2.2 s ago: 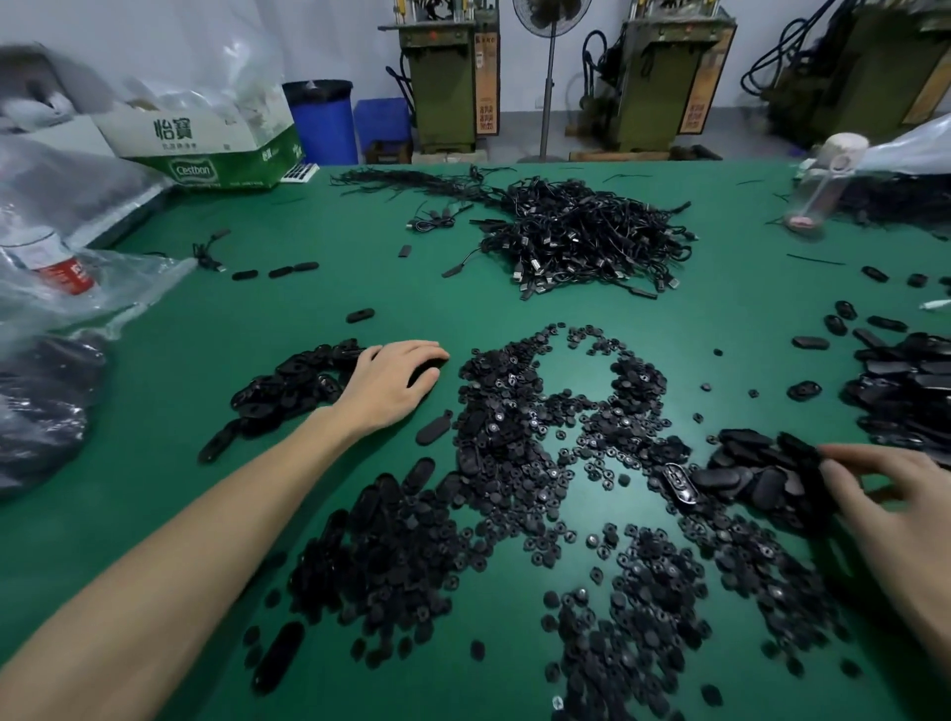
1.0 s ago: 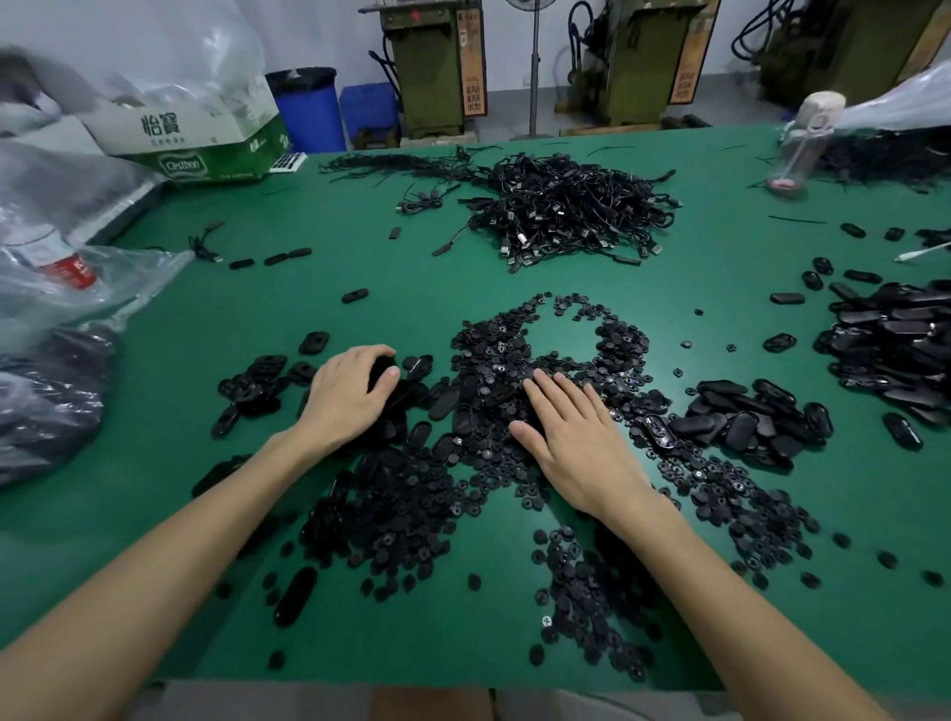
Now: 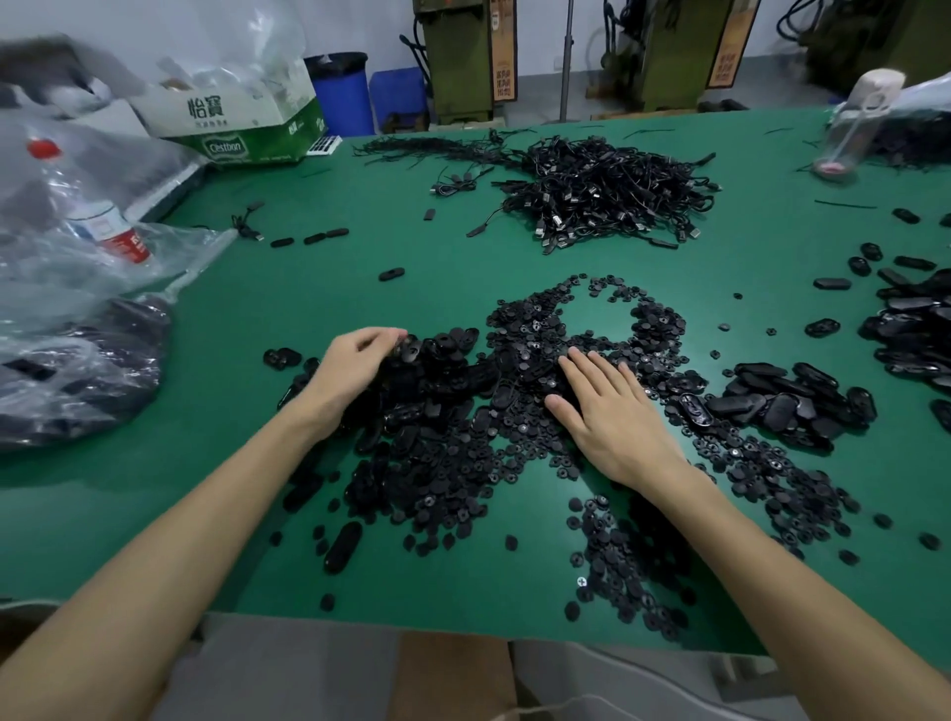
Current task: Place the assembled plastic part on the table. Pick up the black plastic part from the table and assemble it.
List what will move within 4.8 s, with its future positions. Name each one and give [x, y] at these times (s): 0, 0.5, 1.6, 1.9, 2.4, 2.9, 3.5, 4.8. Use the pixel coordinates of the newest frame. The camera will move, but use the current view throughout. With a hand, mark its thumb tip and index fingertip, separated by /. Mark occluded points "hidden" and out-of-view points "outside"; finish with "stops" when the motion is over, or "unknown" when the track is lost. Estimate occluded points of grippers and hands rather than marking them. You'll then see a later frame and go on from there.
black oval plastic shell: hidden hidden [496, 369] [517, 363] [590, 374] [578, 382] stops
small black round button: hidden hidden hidden [565, 397] [600, 366] [618, 357] [602, 370] [608, 373]
left hand: [392, 330]/[405, 327] [347, 348]/[336, 339] [502, 365]/[499, 349] [515, 362]/[527, 360] [582, 386]/[590, 365] [567, 387]/[581, 361] [579, 391]/[593, 366] [577, 394]/[587, 367]
right hand: [551, 395]/[565, 351] [551, 396]/[564, 351] [574, 373]/[569, 377] [553, 400]/[559, 387] [604, 375]/[603, 367] [626, 364]/[617, 358] [606, 385]/[602, 365] [611, 380]/[613, 372]

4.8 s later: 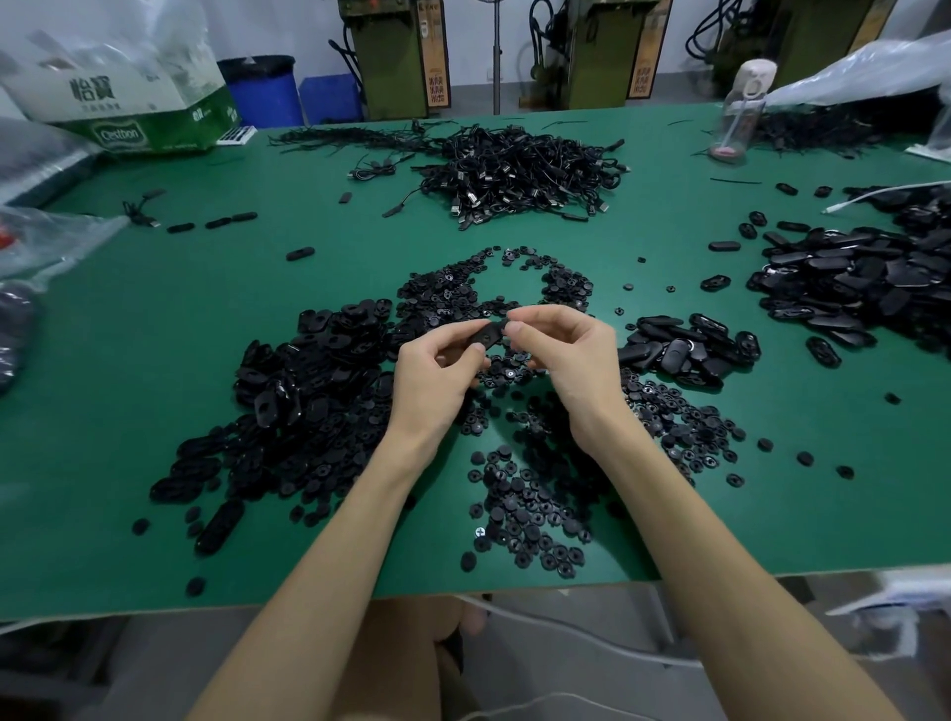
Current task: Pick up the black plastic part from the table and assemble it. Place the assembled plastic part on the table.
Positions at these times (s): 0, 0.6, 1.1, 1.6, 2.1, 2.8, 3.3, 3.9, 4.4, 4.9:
black oval plastic shell: [486, 336] [489, 340] [489, 340] [484, 341] [493, 340] [492, 342] [563, 313] hidden hidden hidden
black oval plastic shell: hidden hidden hidden hidden hidden hidden hidden hidden [459, 305] [483, 328]
small black round button: hidden hidden hidden hidden hidden hidden hidden hidden [492, 369] [530, 330]
left hand: [480, 349]/[488, 322] [488, 351]/[492, 330] [487, 349]/[493, 331] [474, 344]/[479, 329] [484, 352]/[487, 338] [485, 350]/[487, 337] [446, 328]/[467, 304] [314, 347]/[321, 343] [465, 316]/[468, 306] [481, 322]/[503, 321]
right hand: [509, 330]/[510, 321] [505, 342]/[500, 337] [504, 345]/[504, 343] [498, 342]/[486, 324] [502, 348]/[498, 337] [505, 354]/[495, 345] [583, 309]/[574, 294] [565, 330]/[576, 299] [494, 363]/[493, 360] [541, 338]/[527, 319]

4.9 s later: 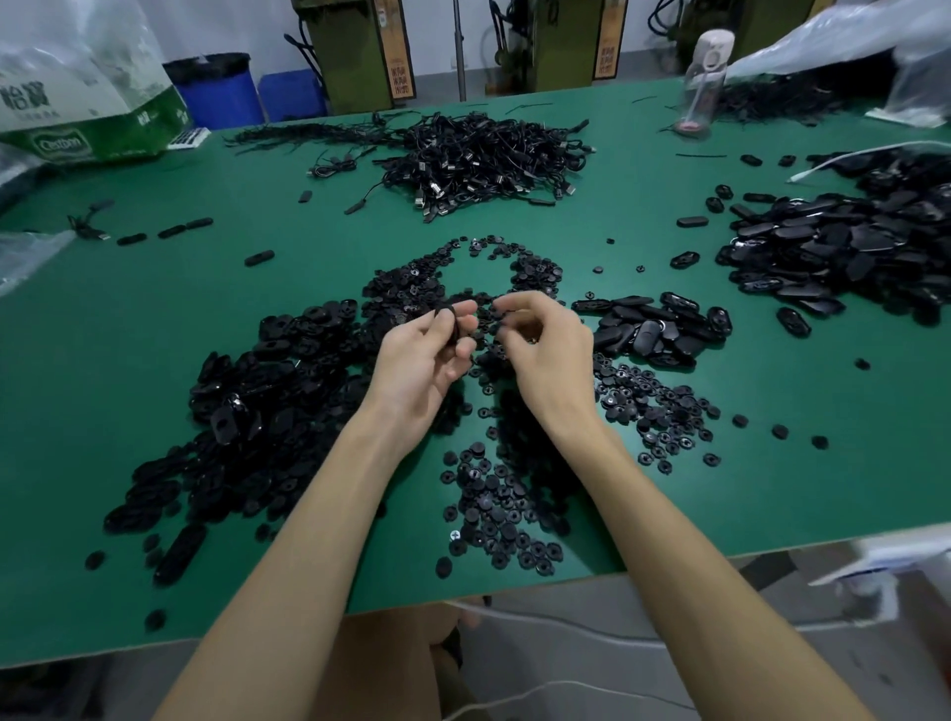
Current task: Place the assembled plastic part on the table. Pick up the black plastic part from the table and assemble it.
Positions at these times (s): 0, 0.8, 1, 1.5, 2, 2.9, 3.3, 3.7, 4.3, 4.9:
black oval plastic shell: [449, 323] [450, 308] [447, 308] [465, 316] [468, 318] [469, 321] [463, 325] [459, 332] [474, 323] [598, 303]
small black round button: [498, 321] [485, 303] [486, 302] [480, 311] [478, 315] hidden hidden hidden hidden hidden
left hand: [446, 316]/[469, 314] [445, 318]/[445, 304] [444, 321]/[447, 301] [464, 325]/[462, 309] [469, 327]/[469, 310] [468, 330]/[465, 314] [461, 338]/[464, 323] [466, 339]/[467, 324] [465, 331]/[468, 320] [425, 306]/[450, 326]
right hand: [509, 329]/[494, 310] [491, 311]/[491, 297] [492, 310]/[493, 300] [491, 317]/[484, 311] [489, 321]/[483, 313] [491, 326]/[469, 318] [481, 329]/[473, 308] [477, 334]/[471, 321] [483, 332]/[475, 316] [595, 301]/[574, 278]

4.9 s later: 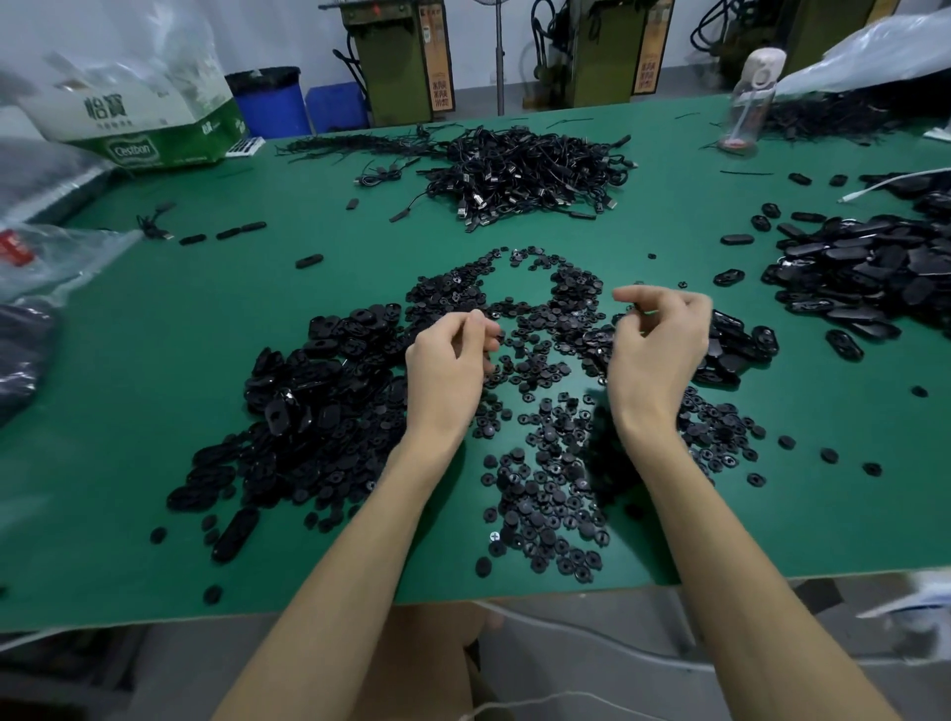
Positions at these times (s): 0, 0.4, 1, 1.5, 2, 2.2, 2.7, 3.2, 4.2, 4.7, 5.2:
black oval plastic shell: hidden hidden [416, 342] [503, 310] [498, 325] [494, 320] [503, 313] [514, 326] [508, 324] [519, 324] [521, 324]
left hand: [471, 313]/[494, 333] [368, 338]/[361, 323] [413, 342]/[401, 335] [495, 323]/[515, 309] [488, 338]/[494, 310] [486, 334]/[485, 309] [501, 330]/[491, 308] [519, 345]/[513, 319] [509, 338]/[501, 323] [515, 337]/[505, 326] [517, 337]/[508, 327]
right hand: [639, 315]/[619, 291] [626, 316]/[623, 285] [488, 371]/[494, 336] [517, 364]/[518, 354] [534, 334]/[526, 325] [524, 328]/[524, 315] [538, 319]/[531, 308] [535, 325]/[530, 322] [524, 336]/[513, 329] [536, 323]/[531, 315] [535, 325]/[533, 315]

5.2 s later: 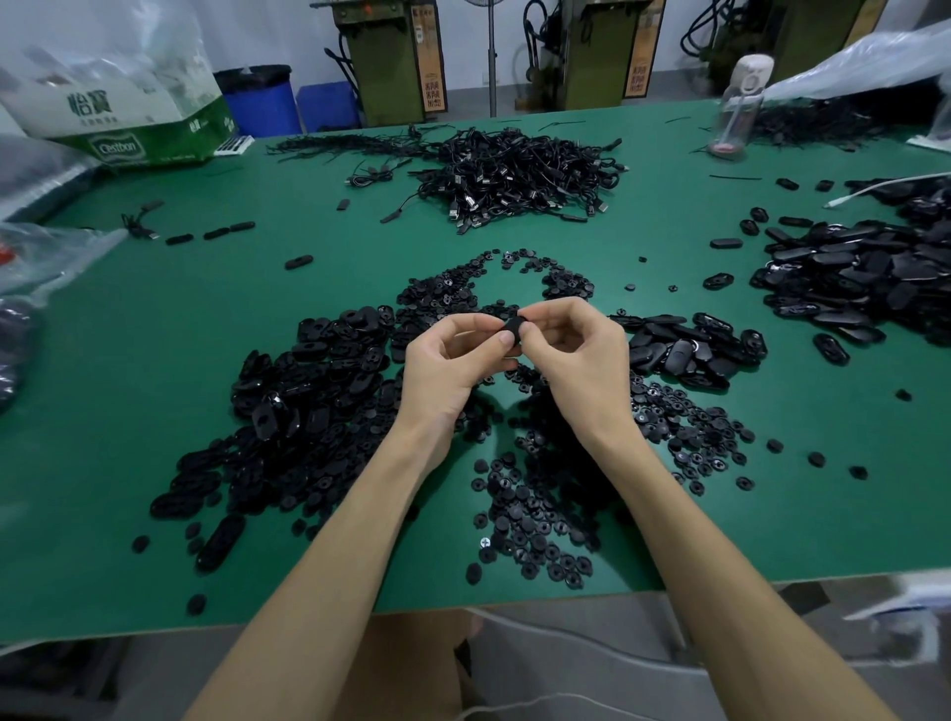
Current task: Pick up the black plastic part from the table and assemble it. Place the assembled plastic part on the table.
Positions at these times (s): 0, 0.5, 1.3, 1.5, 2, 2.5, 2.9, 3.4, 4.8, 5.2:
black oval plastic shell: hidden hidden hidden hidden hidden hidden [421, 309] [501, 332] stops
small black round button: hidden hidden hidden hidden hidden hidden hidden [525, 339] [516, 316] [512, 316]
left hand: [509, 340]/[500, 331] [501, 358]/[502, 337] [503, 341]/[506, 333] [503, 341]/[504, 331] [373, 368]/[374, 345] [368, 342]/[377, 319] [424, 313]/[431, 299] [495, 345]/[491, 315] stops
right hand: [526, 328]/[524, 319] [514, 348]/[510, 341] [517, 337]/[517, 331] [519, 337]/[517, 324] [662, 312]/[661, 285] [618, 318]/[640, 289] [505, 364]/[529, 344] [527, 339]/[529, 339] [527, 322]/[522, 319] [527, 327]/[510, 313]

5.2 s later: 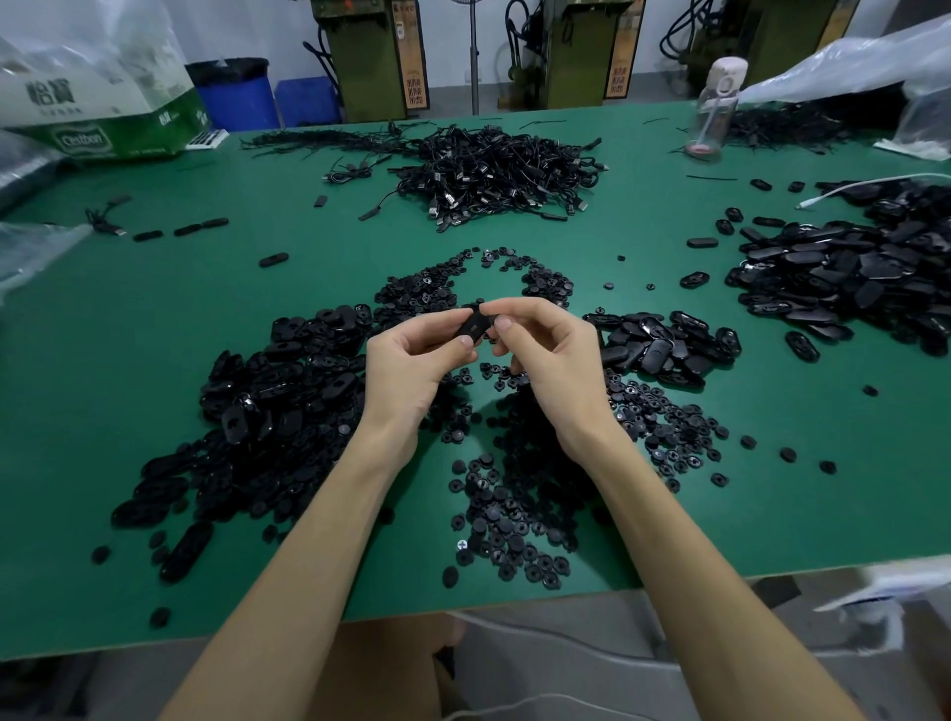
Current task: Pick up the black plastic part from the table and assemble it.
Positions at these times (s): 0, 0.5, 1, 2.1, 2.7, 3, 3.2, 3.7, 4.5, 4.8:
black oval plastic shell: [474, 326] [481, 331] [483, 336] [475, 328] [490, 321] [489, 322] [480, 334] [474, 338] [471, 347] [469, 346]
left hand: [471, 344]/[467, 315] [476, 349]/[475, 321] [483, 350]/[480, 329] [475, 336]/[472, 321] [483, 334]/[483, 319] [482, 336]/[483, 324] [478, 343]/[481, 334] [473, 351]/[475, 338] [471, 355]/[480, 333] [470, 353]/[475, 326]
right hand: [505, 326]/[488, 312] [504, 334]/[502, 320] [501, 339]/[492, 333] [503, 337]/[472, 315] [502, 318]/[502, 313] [498, 324]/[500, 320] [491, 335]/[491, 330] [485, 345]/[483, 341] stops

